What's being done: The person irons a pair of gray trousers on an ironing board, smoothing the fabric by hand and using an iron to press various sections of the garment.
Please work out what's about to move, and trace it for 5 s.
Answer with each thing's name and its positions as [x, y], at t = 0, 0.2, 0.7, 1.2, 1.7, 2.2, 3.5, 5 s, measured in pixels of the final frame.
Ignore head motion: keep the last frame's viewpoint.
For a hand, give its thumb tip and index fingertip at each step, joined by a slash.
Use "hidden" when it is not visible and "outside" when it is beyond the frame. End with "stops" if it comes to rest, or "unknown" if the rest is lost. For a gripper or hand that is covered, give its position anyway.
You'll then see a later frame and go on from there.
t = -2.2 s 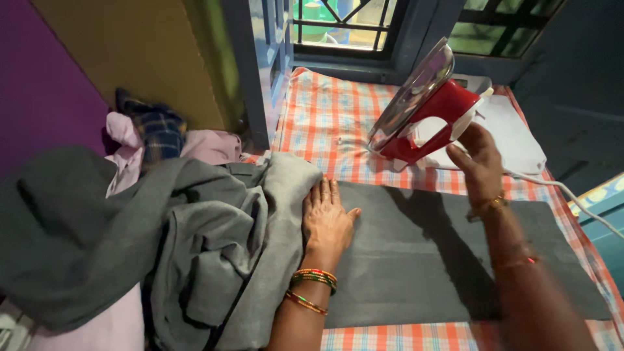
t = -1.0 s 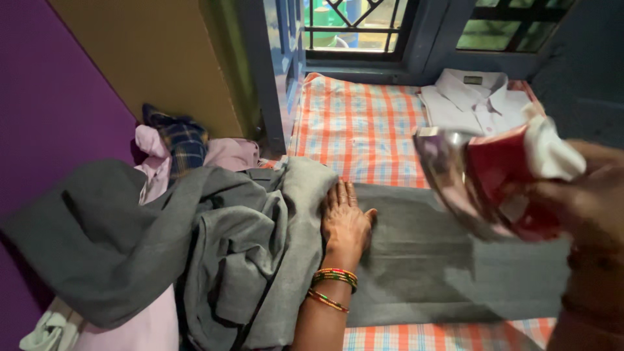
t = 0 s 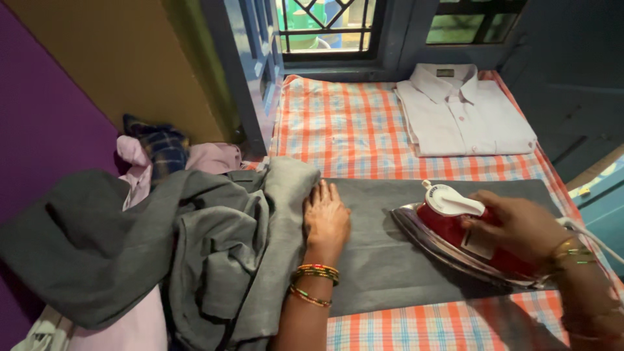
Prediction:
red and white clothes iron: [466, 239] [464, 239] [416, 214] [377, 201] [390, 203] [442, 216] [424, 234] [450, 269]
left hand: [347, 210]/[330, 183] [331, 210]/[325, 203] [318, 193]/[318, 192] [313, 192]/[314, 193] [313, 195]/[313, 195] [313, 195]/[314, 194] [312, 193]/[315, 191] [297, 192]/[298, 185]
right hand: [464, 223]/[474, 207] [459, 218]/[470, 212] [408, 194]/[418, 189] [365, 182]/[351, 149] [385, 184]/[364, 154] [442, 202]/[426, 163] [418, 221]/[396, 191] [464, 267]/[420, 225]

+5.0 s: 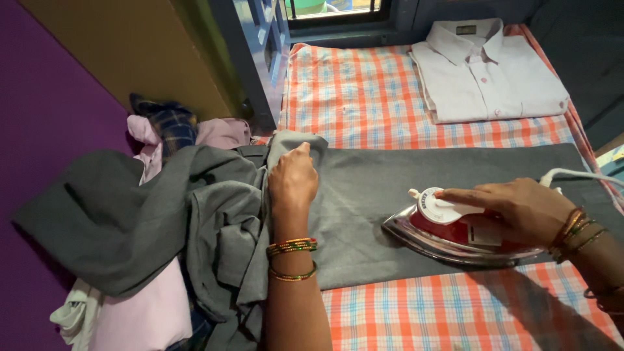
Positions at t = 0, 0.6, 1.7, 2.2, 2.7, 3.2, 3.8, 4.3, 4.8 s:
red and white clothes iron: [463, 231] [401, 242] [486, 247] [424, 233] [386, 205] [428, 230] [460, 241] [396, 188] [398, 189]
left hand: [305, 158]/[307, 152] [309, 156]/[311, 147] [311, 155]/[313, 142] [313, 155]/[313, 144] [311, 158]/[313, 145] [311, 156]/[313, 145] [313, 154]/[313, 142] [313, 155]/[312, 143] [330, 161]/[327, 163]
right hand: [478, 229]/[433, 188] [397, 243]/[357, 219] [493, 245]/[463, 199] [423, 226]/[389, 185] [378, 190]/[354, 156] [434, 224]/[399, 178] [465, 235]/[440, 183] [394, 165]/[377, 131] [395, 170]/[378, 136]

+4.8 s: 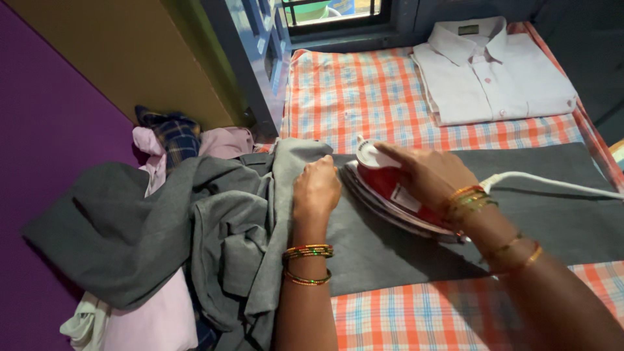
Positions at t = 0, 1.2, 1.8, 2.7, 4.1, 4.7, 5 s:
red and white clothes iron: [402, 195] [446, 201] [443, 192] [485, 252] [513, 258] [484, 213] [468, 182]
left hand: [332, 168]/[330, 170] [357, 207]/[343, 178] stops
right hand: [398, 176]/[379, 142] [445, 189]/[430, 146] [443, 179]/[429, 140] [505, 260]/[458, 212] [519, 259]/[491, 203] [479, 201]/[473, 154] [473, 163]/[459, 124]

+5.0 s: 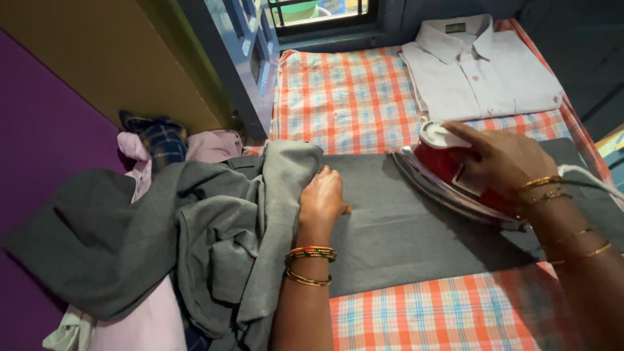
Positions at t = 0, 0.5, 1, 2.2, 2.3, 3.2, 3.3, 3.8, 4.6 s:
red and white clothes iron: [460, 182] [485, 203] [532, 252] [513, 184] [522, 193] [576, 229] [571, 220] [547, 182] [603, 240]
left hand: [346, 209]/[336, 183] [346, 211]/[335, 181] [345, 211]/[334, 182] [410, 198]/[381, 163] stops
right hand: [464, 162]/[450, 125] [484, 191]/[475, 148] [536, 238]/[522, 200] [518, 153]/[512, 121] [529, 164]/[523, 129] [592, 198]/[588, 163] [585, 188]/[586, 152] [553, 149]/[559, 118] [616, 210]/[606, 180]

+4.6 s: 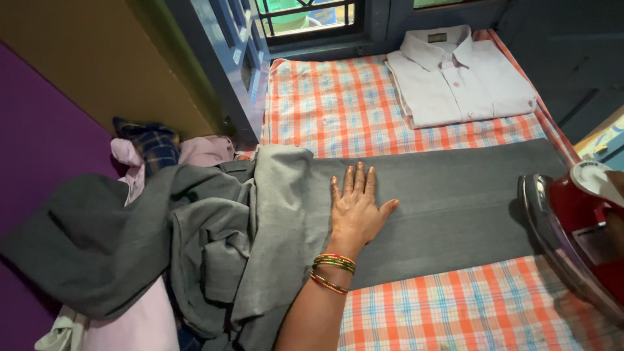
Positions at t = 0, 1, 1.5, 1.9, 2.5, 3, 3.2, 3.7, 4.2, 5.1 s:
red and white clothes iron: [583, 237] [575, 178] [588, 222] [581, 229] [531, 181] [551, 218] [563, 246] [521, 204] [493, 184] [515, 232]
right hand: [593, 208]/[584, 180] [591, 148]/[582, 130] [594, 196]/[586, 170] [584, 200]/[577, 167] [541, 151]/[544, 120] [568, 202]/[558, 158] [584, 230]/[562, 186] [534, 182]/[527, 145] [506, 156]/[500, 122] [527, 213]/[516, 173]

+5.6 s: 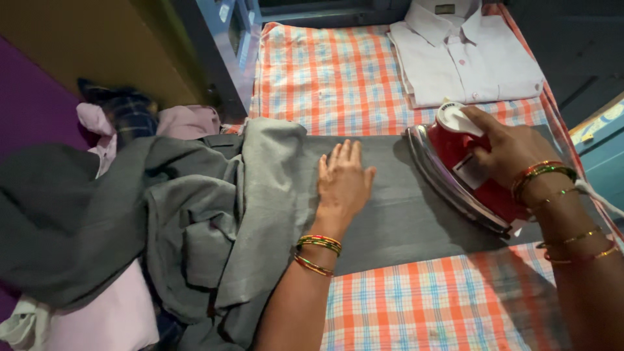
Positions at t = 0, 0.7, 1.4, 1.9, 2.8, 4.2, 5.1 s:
red and white clothes iron: [466, 173] [506, 247] [442, 180] [445, 194] [433, 207] [454, 246] [362, 170]
left hand: [374, 168]/[356, 140] [312, 128]/[321, 138] [304, 126]/[307, 128] [299, 124]/[299, 124] [294, 121]/[296, 121] [280, 119]/[289, 120] [267, 118]/[282, 119]
right hand: [475, 151]/[471, 110] [519, 241]/[507, 189] [448, 158]/[440, 117] [452, 175]/[443, 130] [441, 199]/[423, 150] [468, 249]/[438, 190] [361, 146]/[342, 110]

